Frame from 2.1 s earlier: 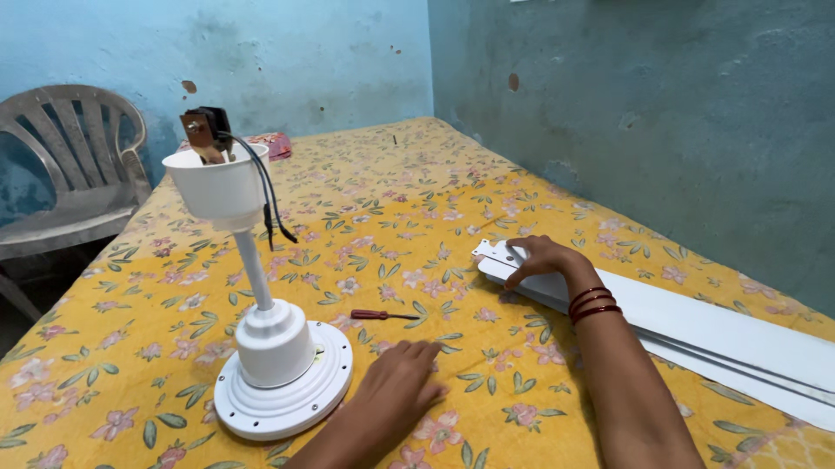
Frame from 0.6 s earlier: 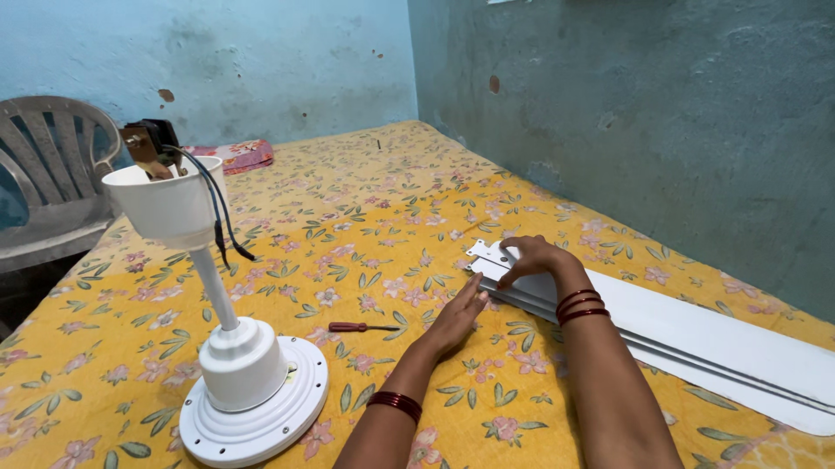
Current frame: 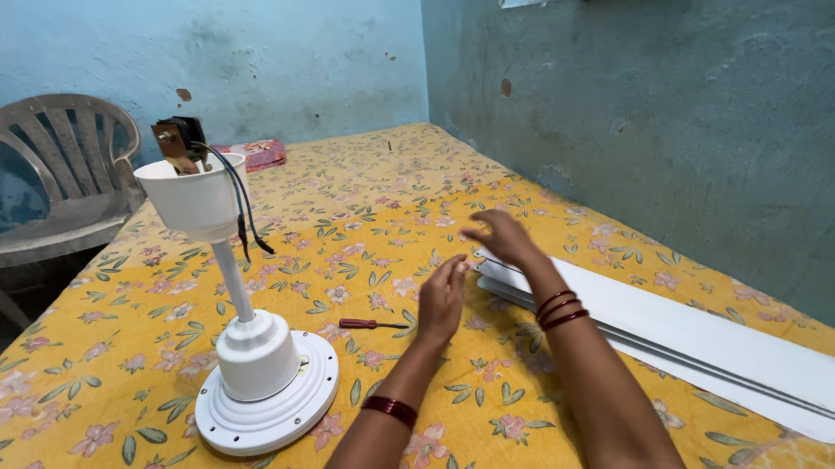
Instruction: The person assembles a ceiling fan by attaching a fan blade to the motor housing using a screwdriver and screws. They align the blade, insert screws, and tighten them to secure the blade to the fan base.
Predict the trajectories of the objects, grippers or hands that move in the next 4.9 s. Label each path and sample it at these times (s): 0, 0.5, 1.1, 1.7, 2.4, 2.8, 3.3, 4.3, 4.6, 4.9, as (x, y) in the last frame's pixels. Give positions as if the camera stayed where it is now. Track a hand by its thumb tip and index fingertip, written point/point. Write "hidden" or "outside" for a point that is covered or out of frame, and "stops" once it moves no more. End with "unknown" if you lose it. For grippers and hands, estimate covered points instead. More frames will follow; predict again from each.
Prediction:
white ceiling fan motor with downrod: (245, 315) (245, 315) (245, 315) (235, 326) (276, 315) (306, 326) (327, 334) (306, 353) stops
left hand: (464, 264)/(465, 255) (324, 271)/(325, 270) (263, 290)/(229, 236) (259, 249)/(233, 239) (321, 285)/(297, 259) (357, 319)/(343, 290) (375, 331)/(366, 305) (374, 364)/(369, 365) (376, 375)/(366, 372) (378, 378)/(365, 374)
right hand: (463, 235)/(473, 219) (363, 349)/(347, 339) (345, 363)/(315, 325) (241, 399)/(250, 305) (284, 328)/(285, 290) (305, 357)/(297, 305) (309, 299)/(313, 279) outside/(365, 454) outside outside

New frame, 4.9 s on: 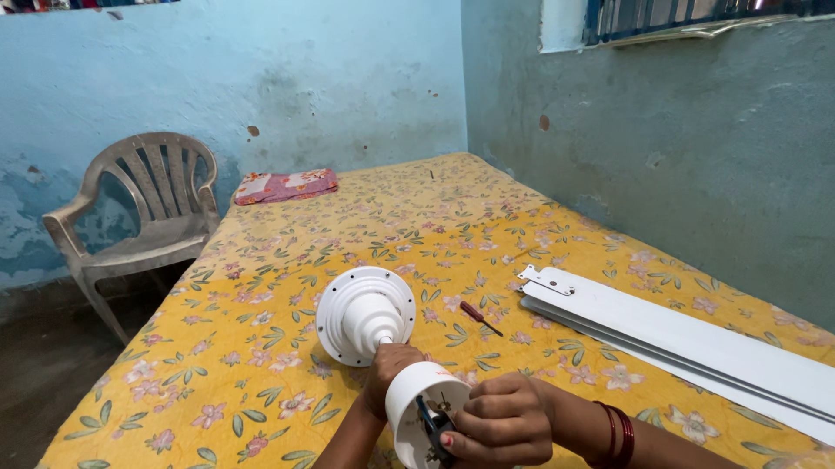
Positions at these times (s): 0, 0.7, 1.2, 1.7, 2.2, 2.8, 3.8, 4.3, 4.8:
white ceiling fan motor with downrod: (386, 344) (350, 333) (333, 321) (318, 309) (338, 302) (347, 308) (339, 325) (325, 332) (319, 342)
left hand: (438, 377)/(427, 373) (383, 336)/(385, 323) (364, 305)/(357, 292) (326, 285)/(321, 281) (325, 304)/(316, 271) (468, 345)/(469, 316) (318, 337)/(301, 308) (299, 356)/(295, 349) (313, 355)/(308, 351)
right hand: (451, 448)/(447, 434) (416, 315)/(410, 346) (365, 310)/(349, 356) (320, 274)/(292, 282) (352, 293)/(336, 293) (351, 306)/(337, 310) (317, 315)/(306, 324) (359, 316)/(365, 319) (364, 300)/(393, 293)

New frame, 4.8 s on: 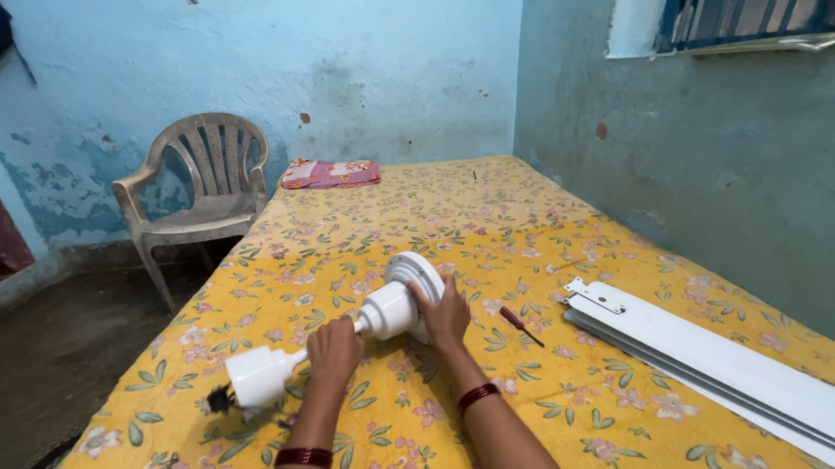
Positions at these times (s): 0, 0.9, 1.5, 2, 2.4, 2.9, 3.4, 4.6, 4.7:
white ceiling fan motor with downrod: (360, 324) (365, 313) (402, 288) (377, 271) (376, 276) (355, 275) (305, 272) (387, 290) (389, 289)
left hand: (351, 336)/(347, 331) (364, 318)/(360, 313) (408, 297)/(405, 295) (394, 287)/(394, 280) (393, 290)/(392, 285) (357, 278)/(354, 269) (299, 274)/(297, 267) (398, 299)/(397, 289) (402, 302)/(403, 294)
right hand: (408, 289)/(436, 286) (431, 309)/(431, 264) (459, 225)/(465, 194) (429, 225)/(432, 187) (421, 230)/(428, 191) (425, 232)/(432, 204) (392, 289)/(400, 261) (398, 266)/(385, 230) (385, 272)/(378, 248)

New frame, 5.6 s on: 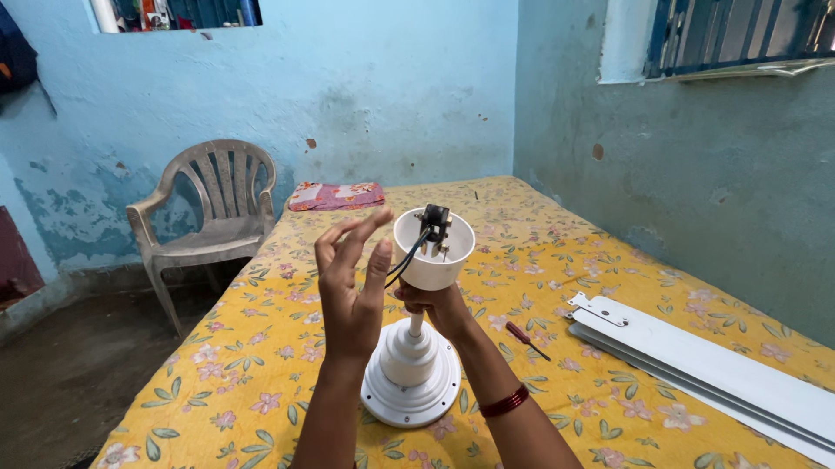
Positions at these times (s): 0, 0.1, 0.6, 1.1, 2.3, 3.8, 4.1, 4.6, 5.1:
white ceiling fan motor with downrod: (416, 320) (416, 322) (417, 325) (417, 325) (400, 312) stops
left hand: (390, 247)/(387, 218) (391, 241)/(392, 208) (405, 243)/(399, 210) (403, 245)/(403, 213) (383, 280)/(377, 270) (385, 296)/(375, 283) (405, 317)/(385, 298) (405, 313)/(397, 314) (401, 311)/(395, 312)
right hand: (403, 293)/(406, 286) (404, 295)/(404, 288) (412, 309)/(404, 283) (410, 304)/(404, 285) (396, 279)/(396, 260) (417, 300)/(414, 283) (404, 361)/(393, 315) (421, 369)/(416, 312) (430, 390)/(445, 361)

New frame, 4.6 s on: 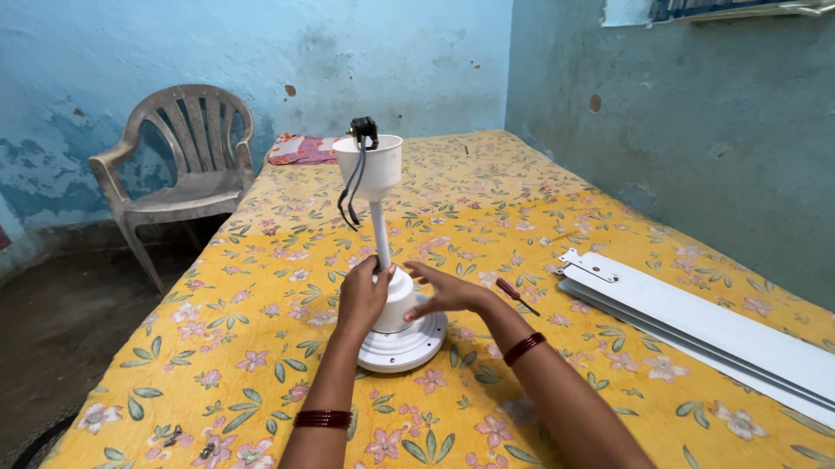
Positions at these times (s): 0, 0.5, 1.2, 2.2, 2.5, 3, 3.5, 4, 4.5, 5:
white ceiling fan motor with downrod: (384, 263) (382, 263) (373, 263) (366, 269) (362, 271) (365, 267) (363, 266) (365, 275) stops
red-handled screwdriver: (517, 296) (517, 296) (517, 296) (517, 296) (517, 296) (517, 296) (520, 296) (480, 355) (471, 428) (471, 428)
left hand: (393, 267)/(385, 268) (389, 265)/(382, 266) (380, 269)/(380, 264) (375, 276)/(377, 269) (372, 276)/(374, 268) (376, 275)/(378, 268) (376, 267)/(362, 246) (352, 284)/(335, 279) (326, 338)/(314, 316) (315, 321)/(305, 305)
right hand: (409, 323)/(405, 267) (418, 343)/(434, 315) (417, 371)/(427, 324) (424, 355)/(419, 312) (423, 345)/(419, 322) (420, 345)/(420, 309) (506, 305)/(501, 292) (492, 359)/(474, 358) (445, 358)/(435, 324) (488, 321)/(490, 283)

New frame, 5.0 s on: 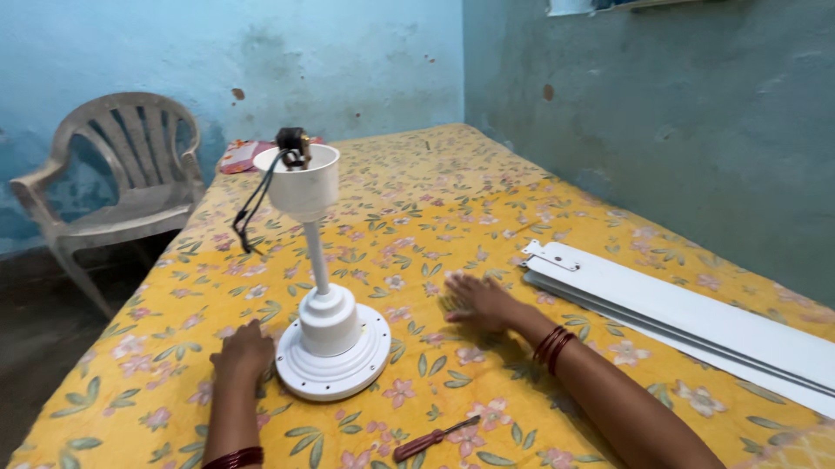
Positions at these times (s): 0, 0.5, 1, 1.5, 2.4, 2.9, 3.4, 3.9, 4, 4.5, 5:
white fan blade: (680, 314) (707, 316) (685, 314) (582, 326) (563, 323) (568, 318) (588, 303) (559, 316) (556, 316) stops
left hand: (271, 339)/(259, 323) (348, 340)/(324, 334) (362, 343)/(333, 350) (352, 322)/(318, 334) (308, 266)/(321, 270) (326, 294)/(314, 293) (393, 336)/(376, 319) (392, 353)/(374, 344) (391, 362)/(377, 350) (357, 397)/(370, 368) (357, 399)/(371, 372)
right hand: (449, 322)/(450, 282) (566, 294)/(582, 244) (547, 298)/(551, 254) (462, 354)/(440, 298) (467, 372)/(430, 314) (473, 368)/(435, 309) (492, 340)/(452, 278) (472, 365)/(428, 306) (472, 367)/(427, 308) (464, 372)/(427, 314) (472, 363)/(437, 306)

